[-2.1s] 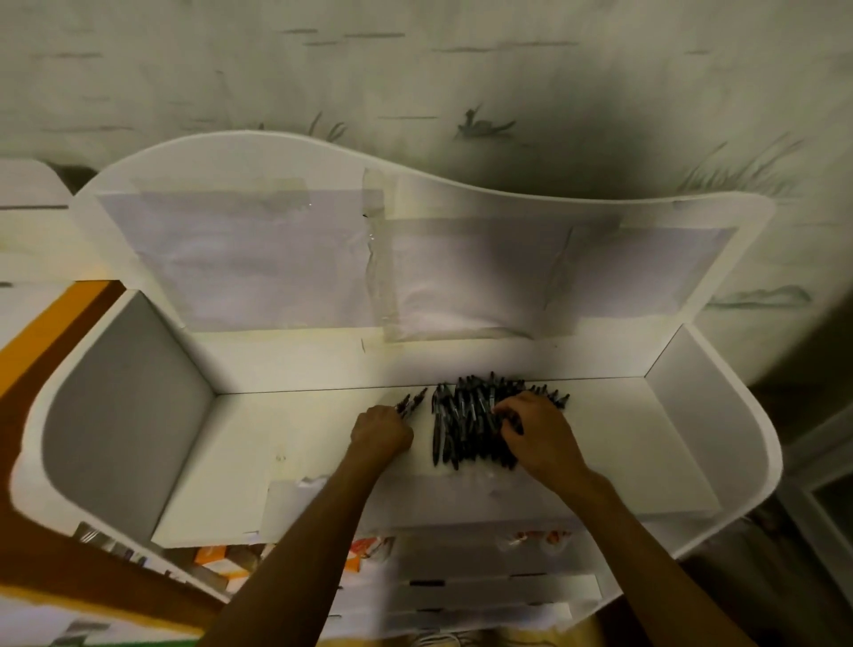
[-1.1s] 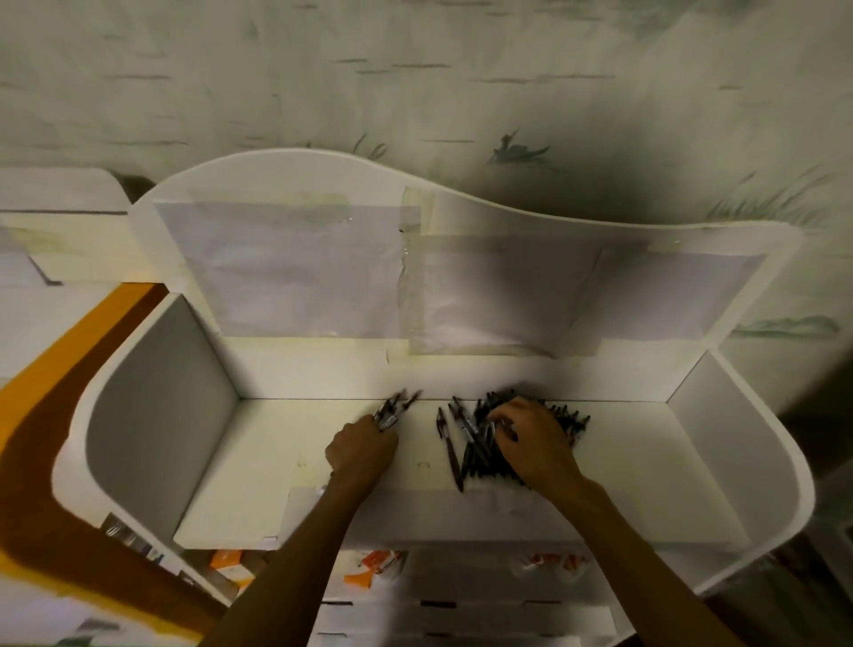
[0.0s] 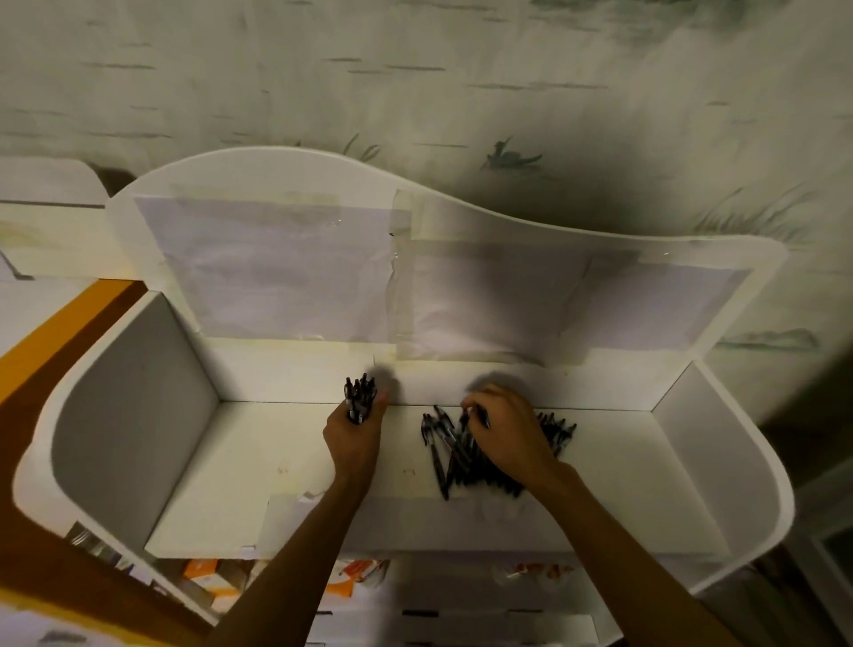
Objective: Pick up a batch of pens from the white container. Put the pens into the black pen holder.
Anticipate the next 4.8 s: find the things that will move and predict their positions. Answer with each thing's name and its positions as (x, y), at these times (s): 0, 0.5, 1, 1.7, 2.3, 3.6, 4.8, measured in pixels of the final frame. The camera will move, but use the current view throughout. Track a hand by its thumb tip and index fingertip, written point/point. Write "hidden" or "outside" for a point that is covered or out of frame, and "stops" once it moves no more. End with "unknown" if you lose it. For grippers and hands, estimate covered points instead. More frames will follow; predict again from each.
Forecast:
bunch of black pens: (360, 399) (347, 405) (335, 393) outside outside outside outside
left hand: (384, 392)/(378, 417) (365, 398)/(365, 414) (352, 400)/(349, 420) outside outside outside outside
right hand: (472, 408)/(463, 404) (469, 411)/(468, 407) (414, 401)/(413, 391) (31, 417)/(49, 390) outside outside outside

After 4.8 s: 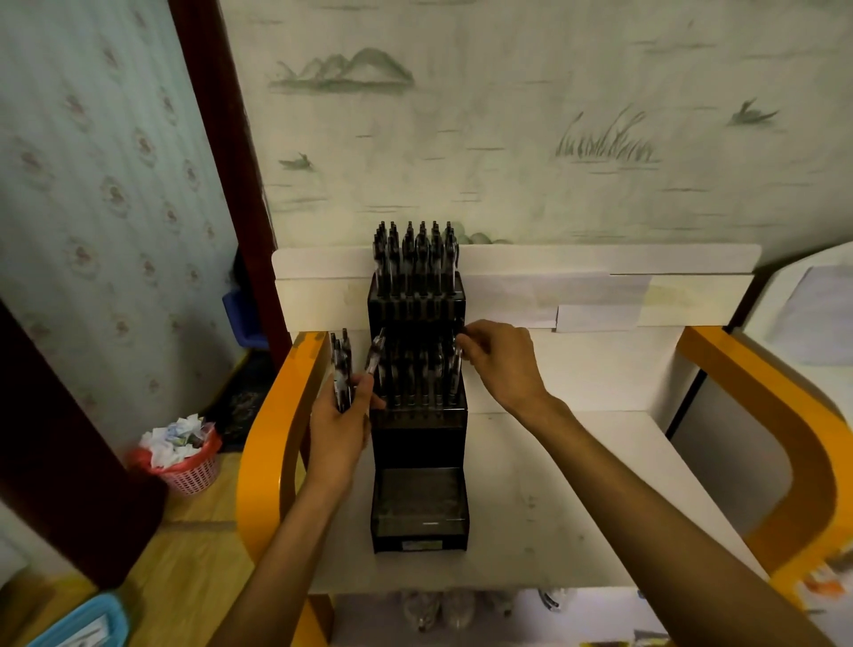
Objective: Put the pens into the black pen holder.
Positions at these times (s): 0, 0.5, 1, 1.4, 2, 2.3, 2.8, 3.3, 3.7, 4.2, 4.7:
bunch of black pens: (344, 370) (353, 367) (374, 371) (345, 370) (332, 363) (336, 359) (342, 368) (331, 369) (325, 371) (336, 366) (362, 367)
black pen: (375, 355) (387, 356) (407, 370) (405, 359) (388, 364) (387, 383) hidden hidden hidden hidden hidden
black pen: hidden hidden hidden hidden hidden (353, 338) (380, 356) (411, 336) (400, 364) (396, 386) hidden
black pen: hidden hidden hidden hidden hidden hidden hidden hidden (352, 352) (364, 349) (393, 360)
left hand: (364, 377)/(371, 376) (374, 384)/(382, 381) (395, 386)/(400, 387) (361, 380)/(367, 377) (346, 371)/(347, 382) (345, 367)/(357, 379) (370, 377)/(372, 363) (343, 371)/(345, 362) (342, 371)/(352, 384) (348, 367)/(364, 385) (373, 372)/(390, 388)
right hand: (458, 333)/(457, 337) (452, 356)/(457, 372) (416, 349)/(415, 353) (421, 331)/(412, 336) (391, 338)/(388, 352) (383, 366)/(386, 379) (386, 339)/(388, 352) (418, 325)/(416, 345) (401, 348)/(406, 367) (396, 371)/(409, 395) (396, 347)/(391, 353)

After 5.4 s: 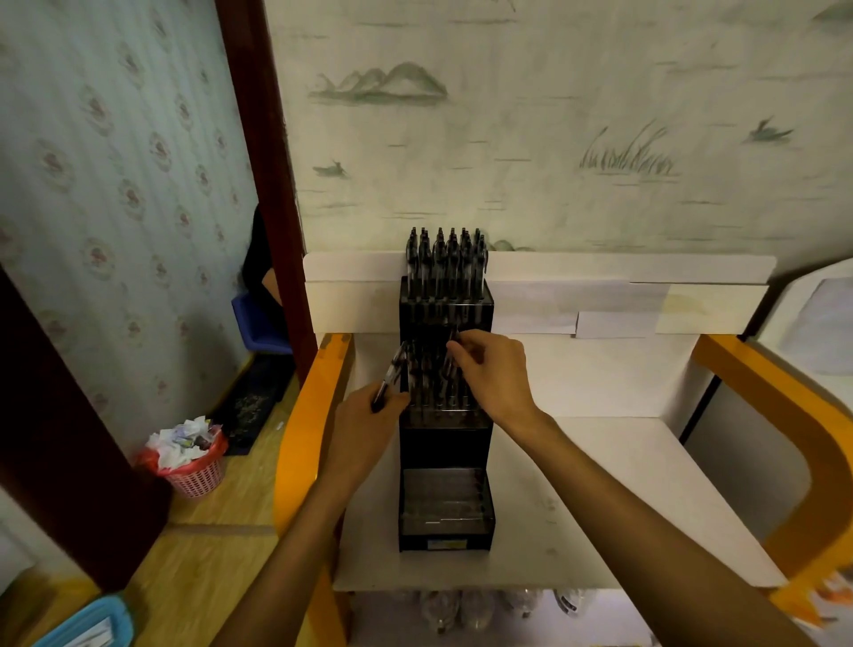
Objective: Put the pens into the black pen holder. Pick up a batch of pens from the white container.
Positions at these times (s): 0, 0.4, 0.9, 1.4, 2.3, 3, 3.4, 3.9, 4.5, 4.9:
bunch of black pens: (391, 378) (388, 364) (408, 364) (434, 366) (454, 370) (456, 391) hidden hidden hidden hidden
black pen: (448, 362) (440, 369) (446, 383) hidden hidden hidden hidden hidden hidden hidden
left hand: (404, 393)/(385, 417) (395, 374)/(397, 396) (409, 373)/(415, 384) (428, 377)/(431, 385) (418, 380)/(414, 378) (442, 391)/(438, 384) (545, 411)/(543, 396) outside outside outside
right hand: (450, 342)/(451, 352) (438, 348)/(442, 363) (446, 368)/(452, 387) (453, 345)/(449, 347) (453, 347)/(456, 352) (461, 377)/(465, 375) (581, 412)/(585, 399) outside outside outside

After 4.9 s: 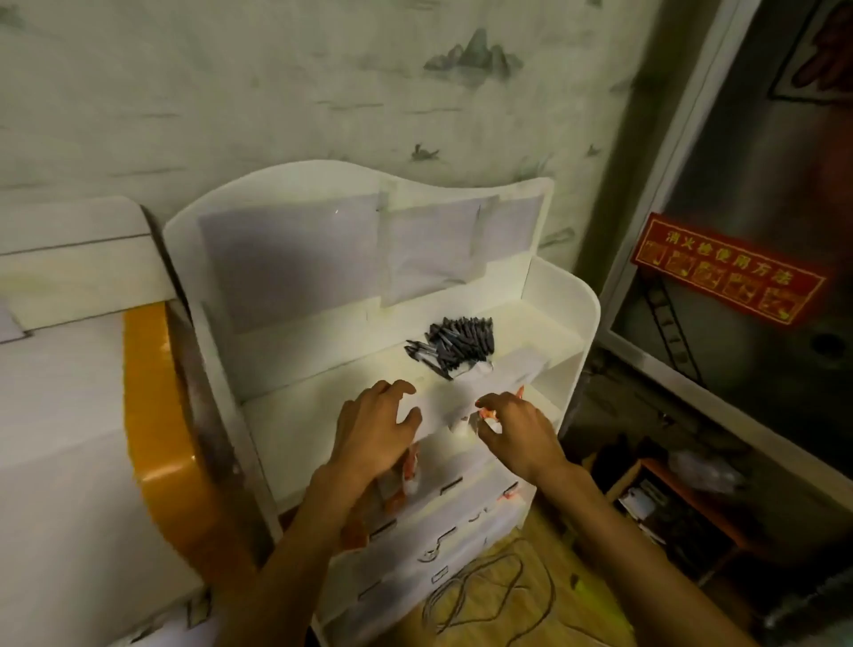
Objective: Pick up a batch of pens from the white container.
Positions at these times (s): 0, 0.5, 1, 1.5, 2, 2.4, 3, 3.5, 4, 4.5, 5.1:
bunch of black pens: hidden hidden (430, 350) (415, 350) (418, 343) (427, 344) (424, 342) (410, 324) (406, 344) (393, 339) (327, 354)
left hand: (418, 405)/(415, 387) (421, 379)/(419, 378) (435, 359)/(426, 366) (420, 360)/(408, 368) (422, 342)/(419, 360) (444, 339)/(409, 358) (431, 357)/(425, 358) (414, 319)/(420, 324) (409, 336)/(412, 344) (405, 337)/(401, 346) (339, 348)/(347, 365)
right hand: (478, 421)/(476, 402) (474, 370)/(470, 360) (481, 343)/(474, 336) (488, 332)/(480, 327) (484, 324)/(477, 318) (486, 324)/(479, 321) (490, 320)/(482, 317) (475, 310)/(468, 309) (478, 313)/(469, 310) (463, 312)/(454, 310) (370, 335)/(355, 331)

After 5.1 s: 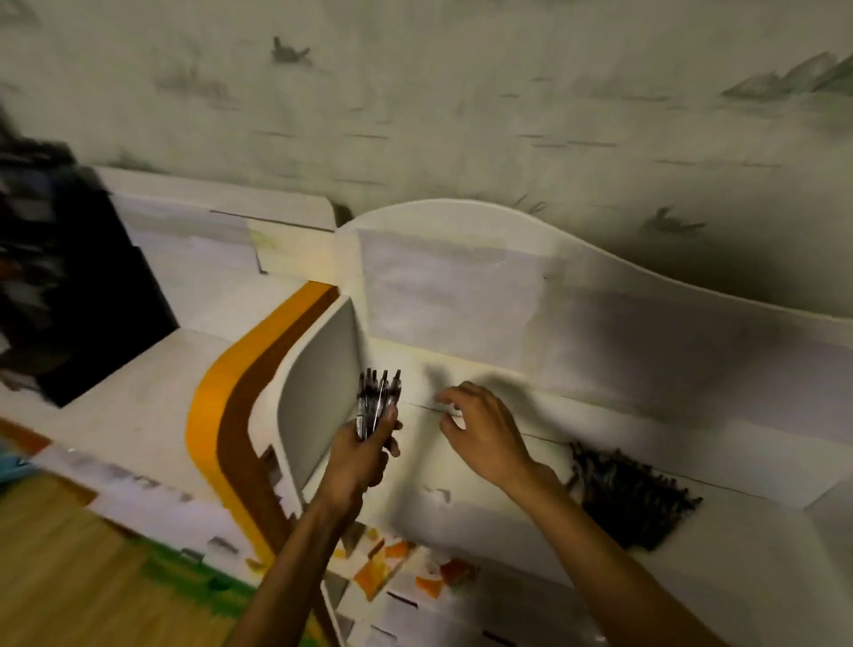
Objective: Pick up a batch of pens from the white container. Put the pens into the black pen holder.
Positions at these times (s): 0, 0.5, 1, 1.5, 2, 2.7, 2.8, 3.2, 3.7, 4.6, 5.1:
bunch of black pens: (376, 403) (43, 410) outside outside outside outside outside outside outside outside outside
black pen: hidden hidden hidden hidden outside outside outside outside (9, 251) hidden hidden
left hand: (390, 405)/(397, 426) (72, 423)/(85, 445) outside outside outside outside outside outside outside outside outside
right hand: (442, 412)/(434, 397) (143, 390)/(141, 372) (45, 376)/(54, 358) (33, 314)/(40, 302) (32, 292)/(42, 283) outside (2, 246)/(6, 250) outside/(13, 236) (1, 236)/(18, 247) outside outside

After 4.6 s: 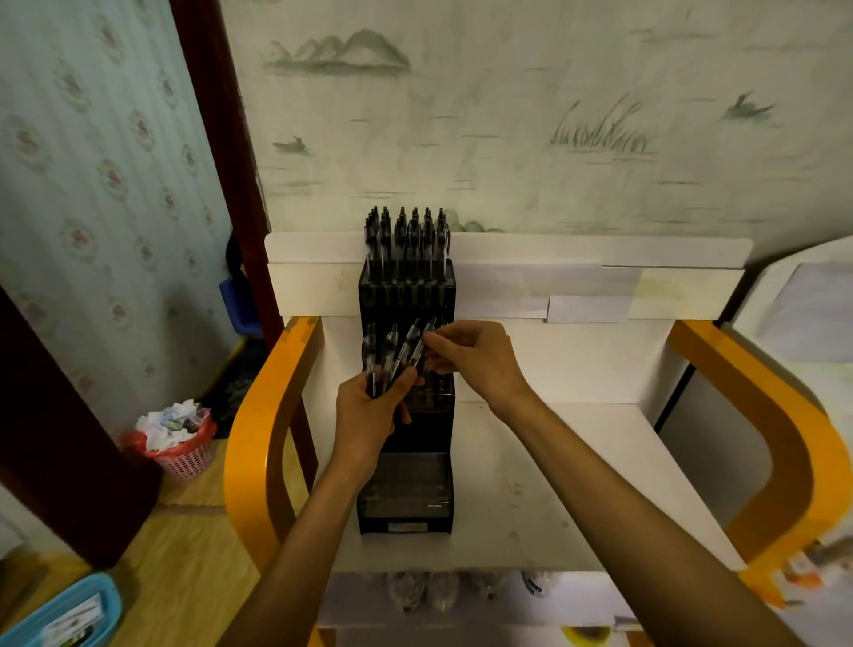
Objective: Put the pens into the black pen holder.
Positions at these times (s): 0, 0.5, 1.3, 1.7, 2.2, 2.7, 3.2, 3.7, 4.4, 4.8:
bunch of black pens: (386, 360) (375, 357) (347, 362) (354, 372) (353, 392) (335, 401) (333, 390) (343, 393) (329, 404) (335, 403)
black pen: (420, 348) (442, 340) (446, 358) (448, 373) hidden hidden hidden hidden hidden hidden
black pen: hidden hidden hidden (388, 357) (395, 387) (399, 406) (374, 436) (375, 442) hidden hidden
black pen: hidden hidden hidden hidden hidden hidden hidden (358, 386) (390, 414) (388, 434)
left hand: (407, 368)/(408, 372) (391, 362)/(397, 372) (366, 368)/(366, 361) (369, 381)/(377, 381) (378, 402)/(379, 393) (349, 407)/(354, 415) (336, 403)/(352, 404) (346, 407)/(356, 415) (340, 413)/(350, 426) (345, 412)/(361, 429)
right hand: (427, 333)/(426, 335) (453, 316)/(451, 322) (447, 340)/(449, 344) (446, 358)/(454, 377) (401, 372)/(400, 377) (413, 378)/(412, 380) (379, 416)/(380, 424) (380, 423)/(389, 444) (400, 384)/(401, 392) (392, 411)/(397, 421)

